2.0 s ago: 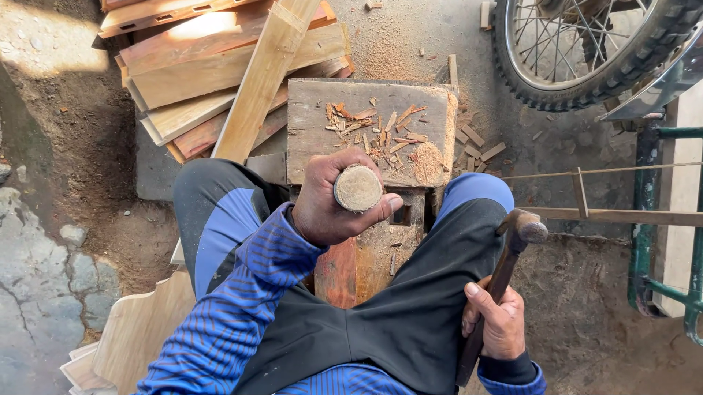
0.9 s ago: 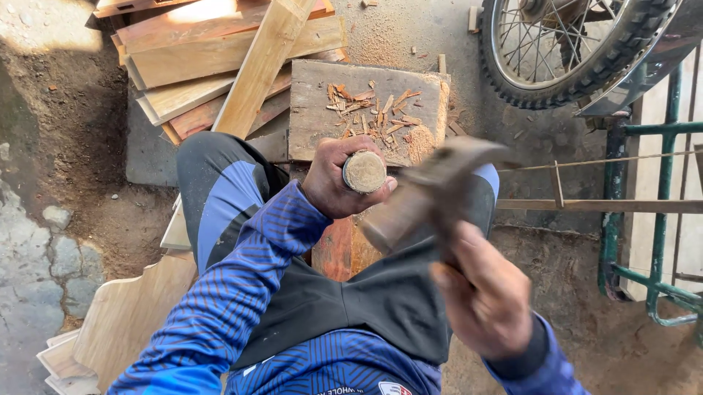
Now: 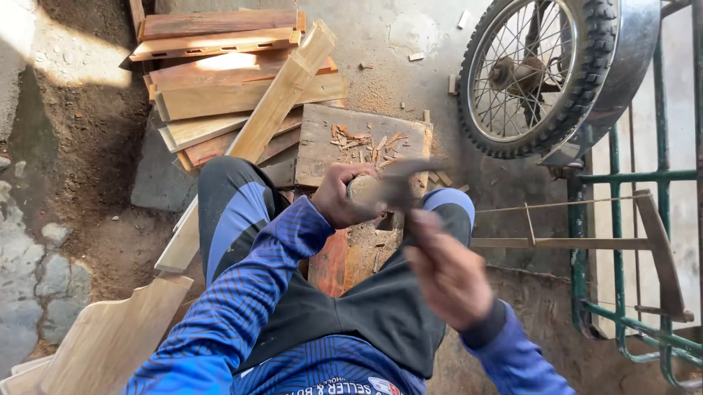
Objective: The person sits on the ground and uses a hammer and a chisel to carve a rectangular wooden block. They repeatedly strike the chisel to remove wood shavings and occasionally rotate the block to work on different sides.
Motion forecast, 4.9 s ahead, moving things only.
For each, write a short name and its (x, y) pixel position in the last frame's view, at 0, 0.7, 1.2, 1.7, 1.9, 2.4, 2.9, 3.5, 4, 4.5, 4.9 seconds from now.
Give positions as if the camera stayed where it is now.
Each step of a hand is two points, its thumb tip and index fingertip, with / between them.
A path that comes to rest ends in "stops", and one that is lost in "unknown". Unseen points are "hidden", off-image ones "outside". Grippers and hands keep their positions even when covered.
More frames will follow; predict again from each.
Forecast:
claw hammer with wooden handle: (406, 203) (464, 204) (447, 239) (456, 258) (453, 258) (447, 257) (447, 256) (441, 254) (439, 251) (425, 230) (464, 230)
chisel with round wooden handle: (362, 192) (358, 193) (319, 162) (361, 184) (356, 183) (352, 183) (348, 183) (348, 187) (345, 191) (352, 194) (352, 190)
left hand: (381, 206)/(375, 191) (376, 208)/(371, 190) (350, 181)/(342, 172) (385, 201)/(374, 187) (380, 199)/(369, 188) (376, 198)/(364, 188) (374, 197)/(361, 189) (372, 201)/(361, 193) stops
right hand: (423, 257)/(422, 224) (446, 250)/(476, 206) (440, 291)/(460, 246) (445, 310)/(468, 268) (443, 310)/(466, 269) (438, 308)/(460, 265) (440, 306)/(461, 263) (435, 304)/(455, 261) (432, 299)/(452, 255) (420, 273)/(437, 231) (418, 272)/(429, 233)

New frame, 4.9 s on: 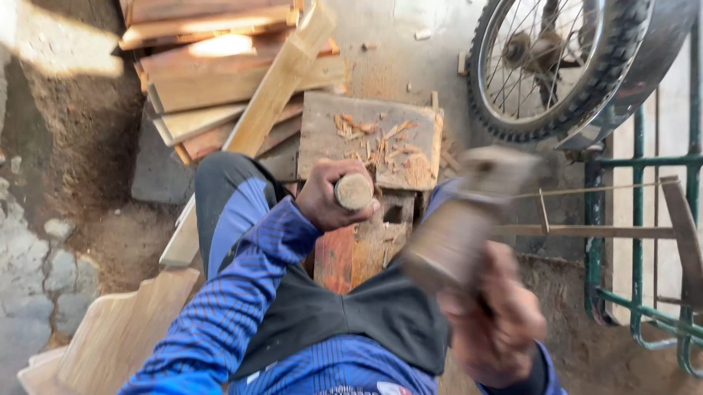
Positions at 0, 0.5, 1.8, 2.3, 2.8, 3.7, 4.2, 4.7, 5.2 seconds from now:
claw hammer with wooden handle: (475, 236) (492, 239) (428, 234) (384, 215) (392, 203) (448, 234) (444, 220) (390, 224) (440, 234)
chisel with round wooden handle: (353, 192) (349, 196) (351, 183) (333, 183) (331, 185) (343, 180) (360, 186) (350, 199) (355, 183)
left hand: (374, 207)/(365, 195) (368, 216)/(361, 202) (375, 198)/(363, 186) (361, 209)/(355, 185) (360, 209)/(356, 190) (375, 192)/(360, 183) (386, 196)/(375, 186) (372, 210)/(367, 194) (385, 194)/(371, 187)
right hand: (425, 280)/(436, 240) (438, 281)/(444, 257) (425, 284)/(441, 238) (392, 255)/(393, 211) (407, 253)/(406, 202) (443, 276)/(461, 238) (444, 263)/(460, 221) (407, 269)/(403, 227) (440, 281)/(455, 237)

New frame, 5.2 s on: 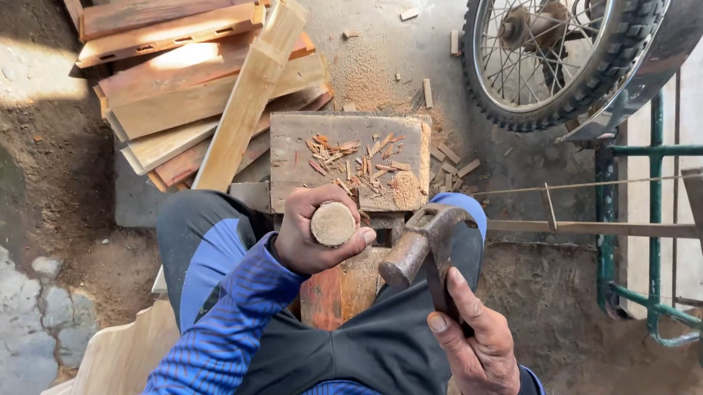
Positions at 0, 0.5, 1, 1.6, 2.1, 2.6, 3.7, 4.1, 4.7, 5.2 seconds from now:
claw hammer with wooden handle: (437, 269) (444, 254) (414, 240) (472, 252) (473, 292) (448, 280) hidden hidden (430, 243) (430, 243)
chisel with round wooden handle: (333, 225) (346, 224) (316, 189) (453, 305) (455, 324) (432, 311) (347, 257) (286, 218) (303, 220) (302, 217)
reddish rectangular wooden block with tenon: (321, 292) (321, 292) (321, 292) (321, 292) (320, 281) (317, 270) (303, 303) stops
left hand: (369, 236)/(353, 228) (378, 239)/(363, 229) (350, 196)/(333, 194) outside/(492, 378) (341, 288)/(290, 268) (320, 251)/(292, 225) unknown
right hand: (437, 322)/(454, 275) (444, 314)/(461, 265) (412, 289)/(426, 238) (453, 291)/(422, 280) (477, 308)/(439, 311) (450, 297)/(421, 304) unknown

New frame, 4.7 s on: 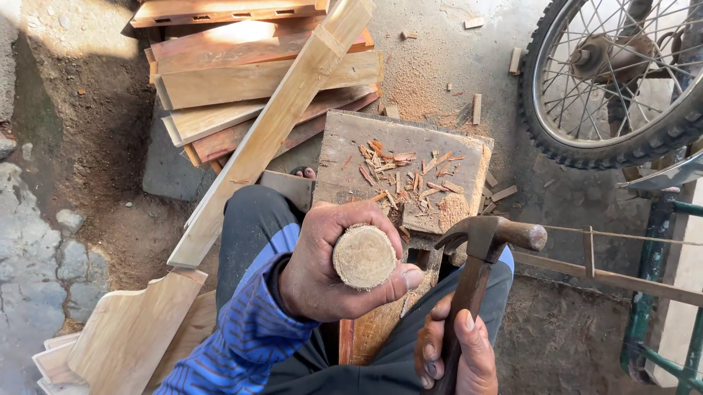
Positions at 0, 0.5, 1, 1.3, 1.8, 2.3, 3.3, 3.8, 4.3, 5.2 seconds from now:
claw hammer with wooden handle: (471, 287) (471, 288) (469, 285) (469, 285) (474, 288) (452, 310) (435, 296) (438, 280) (433, 277) (525, 354)
chisel with round wooden handle: (364, 258) (363, 254) (364, 256) (365, 257) (381, 262) (378, 277) (354, 263) (354, 247) (411, 310) outside
left hand: (415, 281)/(393, 265) (417, 277)/(393, 259) (416, 278)/(392, 262) (416, 282)/(393, 263) (423, 280)/(402, 265) (412, 299)/(404, 274) (389, 304)/(393, 262) (385, 317)/(387, 274) (389, 295)/(393, 261) outside
right hand: (472, 316)/(441, 311) (472, 316)/(441, 311) (471, 315)/(440, 309) (472, 314)/(440, 308) (482, 318)/(448, 307) (483, 374)/(500, 334) (459, 357)/(484, 333) (452, 354)/(489, 330) (443, 337)/(474, 308) (485, 390)/(474, 389)

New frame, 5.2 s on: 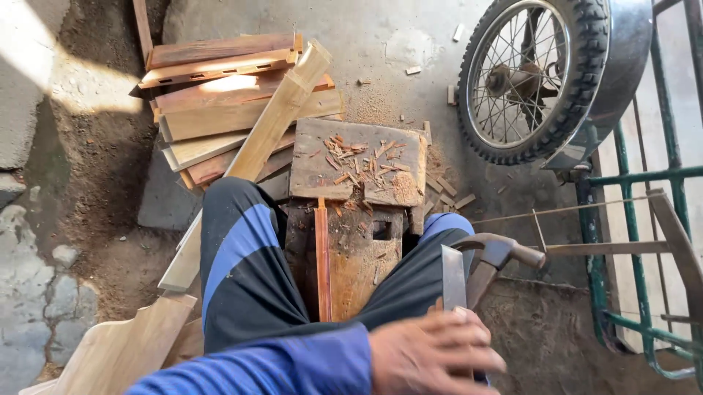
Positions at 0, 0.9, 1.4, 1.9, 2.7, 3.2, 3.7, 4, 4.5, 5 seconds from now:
claw hammer with wooden handle: (481, 280) (503, 301) (488, 286) (483, 285) (449, 278) (429, 249) (426, 250) (428, 265) (431, 286) (429, 227)
chisel with round wooden handle: (456, 307) (478, 338) (466, 309) (463, 313) (428, 315) (417, 285) (409, 280) (411, 298) (407, 314) (411, 252)
reddish rectangular wooden block with tenon: (323, 260) (289, 265) (307, 291) (327, 246) (328, 246) (333, 243) (337, 226) (349, 239) (357, 236) (355, 208)
left hand: (418, 385)/(472, 370) (253, 281)/(262, 253) (300, 309)/(301, 280) (335, 274)/(310, 231) (336, 255)/(313, 219) (340, 277)/(319, 239) (351, 252)/(321, 218) (357, 238)/(341, 200) (363, 229)/(346, 197) (343, 196)/(340, 208)
right hand: (457, 316)/(450, 322) (485, 323)/(465, 324) (474, 311)/(450, 286) (472, 308)/(450, 315) (437, 312)/(420, 283) (423, 283)/(402, 261) (418, 288)/(398, 264) (419, 299)/(400, 274) (417, 326)/(404, 296) (419, 253)/(401, 246)

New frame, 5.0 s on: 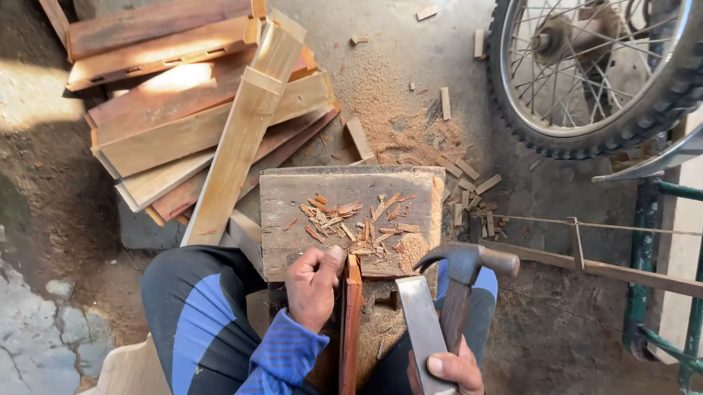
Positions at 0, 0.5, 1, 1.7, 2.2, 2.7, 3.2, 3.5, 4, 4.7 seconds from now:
claw hammer with wooden handle: (455, 307) (436, 270) (487, 344) (485, 345) (487, 344) (537, 355) (532, 376) (493, 343) (460, 341) (545, 370)
chisel with round wooden handle: (429, 346) (423, 331) (408, 292) (414, 299) (416, 301) (414, 304) (407, 310) (397, 304) (389, 302) (371, 239)
left hand: (341, 263)/(337, 275) outside/(484, 394) (453, 331)/(429, 304) (458, 337)/(433, 311) (459, 338)/(434, 313) (450, 336)/(434, 315) (437, 339)/(430, 316) (432, 332)/(430, 307) (423, 343)/(429, 304) (412, 249)/(397, 228)
right hand: (440, 364)/(416, 319) (442, 350)/(414, 347) (467, 367)/(459, 363) (465, 373)/(455, 364) (466, 374)/(456, 363) (495, 391)/(510, 374) outside/(535, 387) outside/(527, 377) (501, 390)/(522, 379) (497, 390)/(508, 376)

